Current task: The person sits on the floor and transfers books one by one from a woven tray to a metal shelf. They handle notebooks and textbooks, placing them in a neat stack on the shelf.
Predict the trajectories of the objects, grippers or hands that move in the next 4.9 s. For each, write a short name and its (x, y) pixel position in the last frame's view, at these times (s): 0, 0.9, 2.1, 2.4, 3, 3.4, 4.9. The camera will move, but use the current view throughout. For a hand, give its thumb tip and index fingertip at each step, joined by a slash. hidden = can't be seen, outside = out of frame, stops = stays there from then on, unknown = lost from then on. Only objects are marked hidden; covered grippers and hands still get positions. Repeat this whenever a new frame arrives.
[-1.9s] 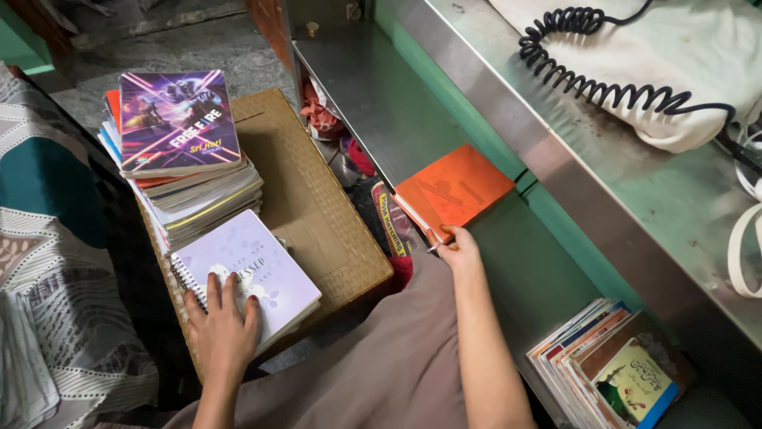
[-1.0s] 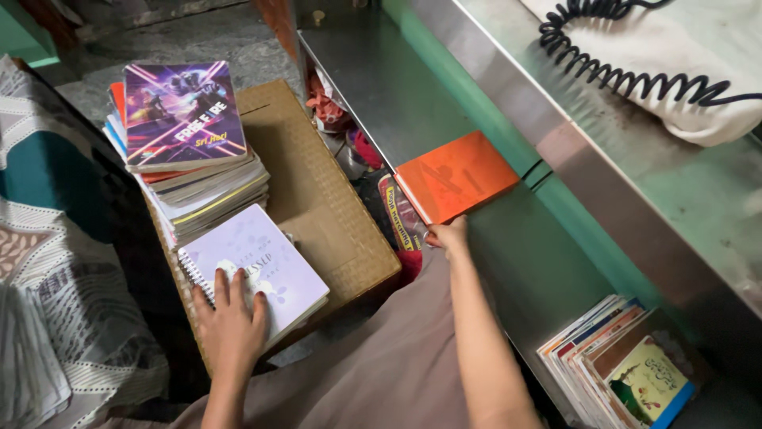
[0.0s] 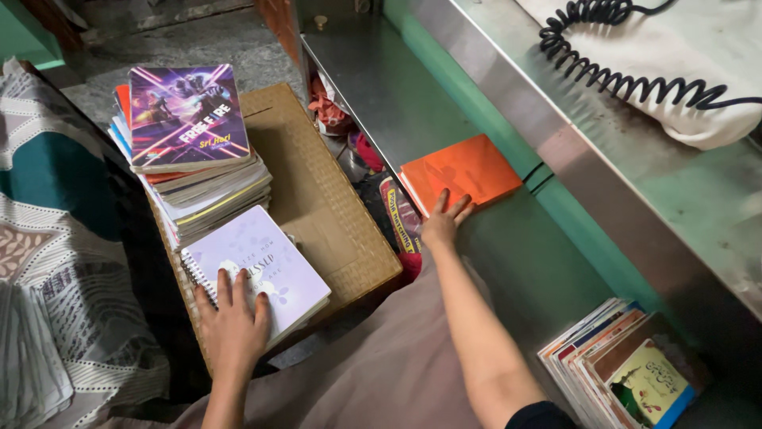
lavender floral spiral notebook: (256, 273) (256, 273) (256, 273) (256, 273) (256, 273) (257, 273) (311, 270)
left hand: (262, 296)/(240, 271) (257, 300)/(233, 275) (258, 299)/(236, 274) (258, 298)/(236, 274) (259, 299)/(236, 274) (265, 299)/(247, 274) (279, 295)/(261, 267)
right hand: (425, 217)/(448, 190) (384, 275)/(381, 270) outside outside (335, 277)/(330, 269) (329, 285)/(319, 289) (337, 275)/(331, 268)

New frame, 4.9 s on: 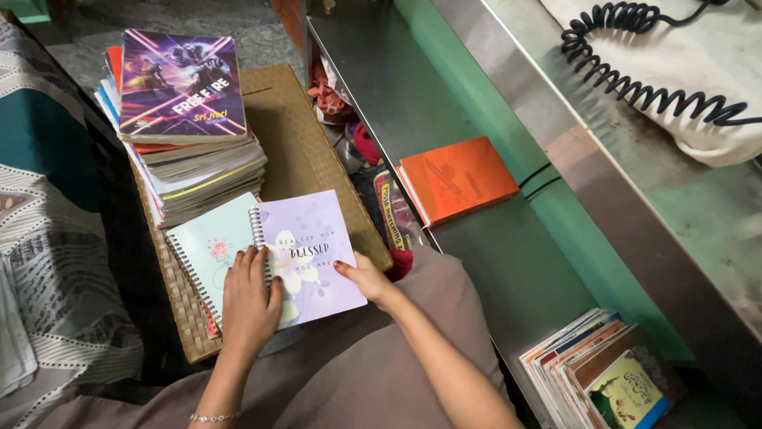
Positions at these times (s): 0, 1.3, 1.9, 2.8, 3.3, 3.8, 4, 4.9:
lavender floral spiral notebook: (308, 257) (384, 213) (460, 186) (457, 178) stops
left hand: (276, 279)/(261, 249) (290, 283)/(278, 254) (290, 284)/(278, 254) (291, 286)/(279, 256) (291, 285)/(279, 255) (289, 285)/(277, 256) (289, 285)/(277, 255) (243, 271)/(205, 248)
right hand: (335, 264)/(329, 257) (413, 219)/(410, 209) (444, 214)/(462, 200) (438, 206)/(463, 198) (427, 219)/(461, 197) (433, 226)/(462, 200) (432, 226)/(464, 199) (400, 237)/(414, 212)

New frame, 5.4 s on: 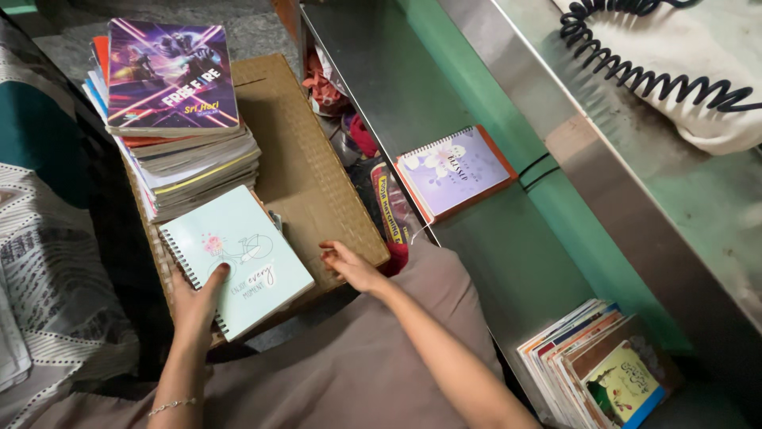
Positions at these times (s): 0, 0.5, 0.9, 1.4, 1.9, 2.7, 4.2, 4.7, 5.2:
mint bicycle spiral notebook: (236, 261) (273, 249) (285, 244) (293, 240) (300, 241) (313, 242) (334, 239) (331, 245) (330, 247)
Mathematics textbook: hidden hidden hidden (226, 226) (229, 221) (262, 229) stops
left hand: (225, 269)/(195, 258) (268, 270)/(230, 246) (276, 264)/(237, 245) (279, 271)/(242, 246) (288, 275)/(254, 241) (292, 274)/(260, 240) (301, 278)/(280, 248) stops
right hand: (328, 258)/(322, 247) (324, 259)/(322, 247) (327, 257)/(329, 247) (335, 253)/(337, 243) (337, 253)/(340, 245) (342, 255)/(347, 242) (358, 256)/(364, 223) (358, 254)/(358, 231) (358, 254)/(354, 237)

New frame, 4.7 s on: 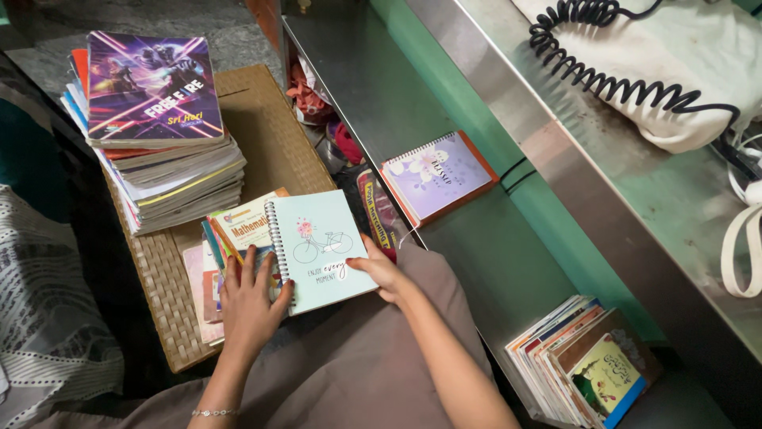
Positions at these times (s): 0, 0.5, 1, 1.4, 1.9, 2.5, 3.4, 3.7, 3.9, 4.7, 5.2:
mint bicycle spiral notebook: (320, 251) (320, 254) (320, 254) (320, 253) (321, 253) (325, 249) (326, 248) (332, 242) (357, 219) (444, 171) (450, 169)
right hand: (348, 259)/(347, 237) (348, 259)/(343, 242) (348, 259)/(343, 244) (352, 255)/(344, 243) (358, 263)/(347, 243) (367, 260)/(354, 241) (367, 255)/(356, 247) (375, 250)/(362, 236) (399, 232)/(390, 212) (449, 198)/(455, 188) (453, 198)/(471, 192)

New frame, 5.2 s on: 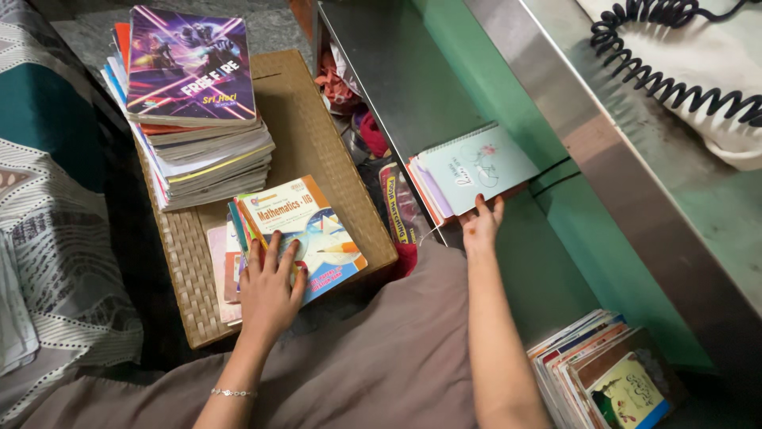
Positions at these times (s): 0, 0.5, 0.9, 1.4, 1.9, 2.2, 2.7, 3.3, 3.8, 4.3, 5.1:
mint bicycle spiral notebook: (477, 168) (475, 172) (476, 172) (473, 173) (472, 168) (471, 168) (449, 184) stops
Mathematics textbook: (301, 237) (301, 237) (301, 237) (301, 237) (301, 237) (301, 237) (301, 237) (301, 237) (301, 237) (274, 255) (290, 255)
left hand: (302, 271)/(294, 242) (302, 270)/(294, 242) (302, 270)/(294, 242) (302, 270)/(293, 241) (303, 269)/(294, 240) (302, 270)/(294, 241) (302, 270)/(294, 241) (302, 269)/(295, 241) (302, 269)/(292, 241) (301, 271)/(290, 242) (307, 270)/(274, 237)
right hand: (478, 198)/(496, 193) (474, 200)/(494, 197) (474, 199)/(491, 195) (468, 198)/(480, 195) (429, 196)/(460, 174) (429, 196)/(452, 176) (430, 197)/(449, 178) (432, 195)/(455, 175) (435, 207)/(439, 203) (344, 252)/(343, 248) (354, 259)/(351, 249)

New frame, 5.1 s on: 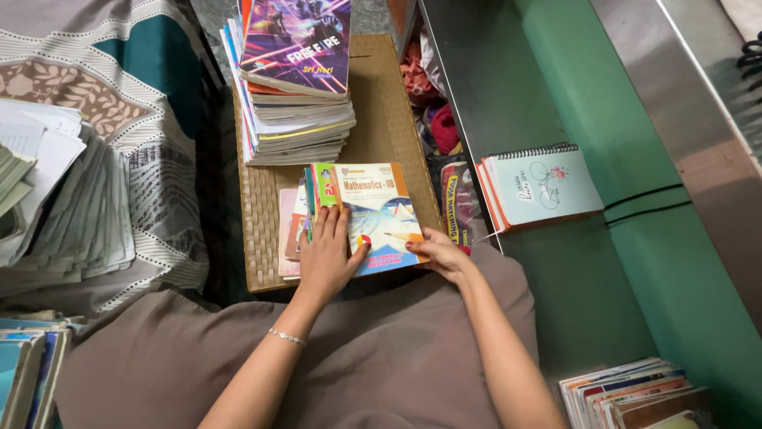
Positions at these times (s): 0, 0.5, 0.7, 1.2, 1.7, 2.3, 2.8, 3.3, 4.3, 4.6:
Mathematics textbook: (379, 218) (395, 223) (396, 221) (491, 174) (568, 184) (559, 189) (558, 187) (557, 185) stops
right hand: (409, 244)/(406, 236) (422, 237)/(412, 223) (425, 236)/(416, 219) (503, 207)/(504, 186) (556, 204)/(569, 195) (557, 205)/(568, 196) (550, 201)/(556, 199) (548, 204)/(553, 205) (502, 212)/(539, 189) (498, 212)/(531, 190)

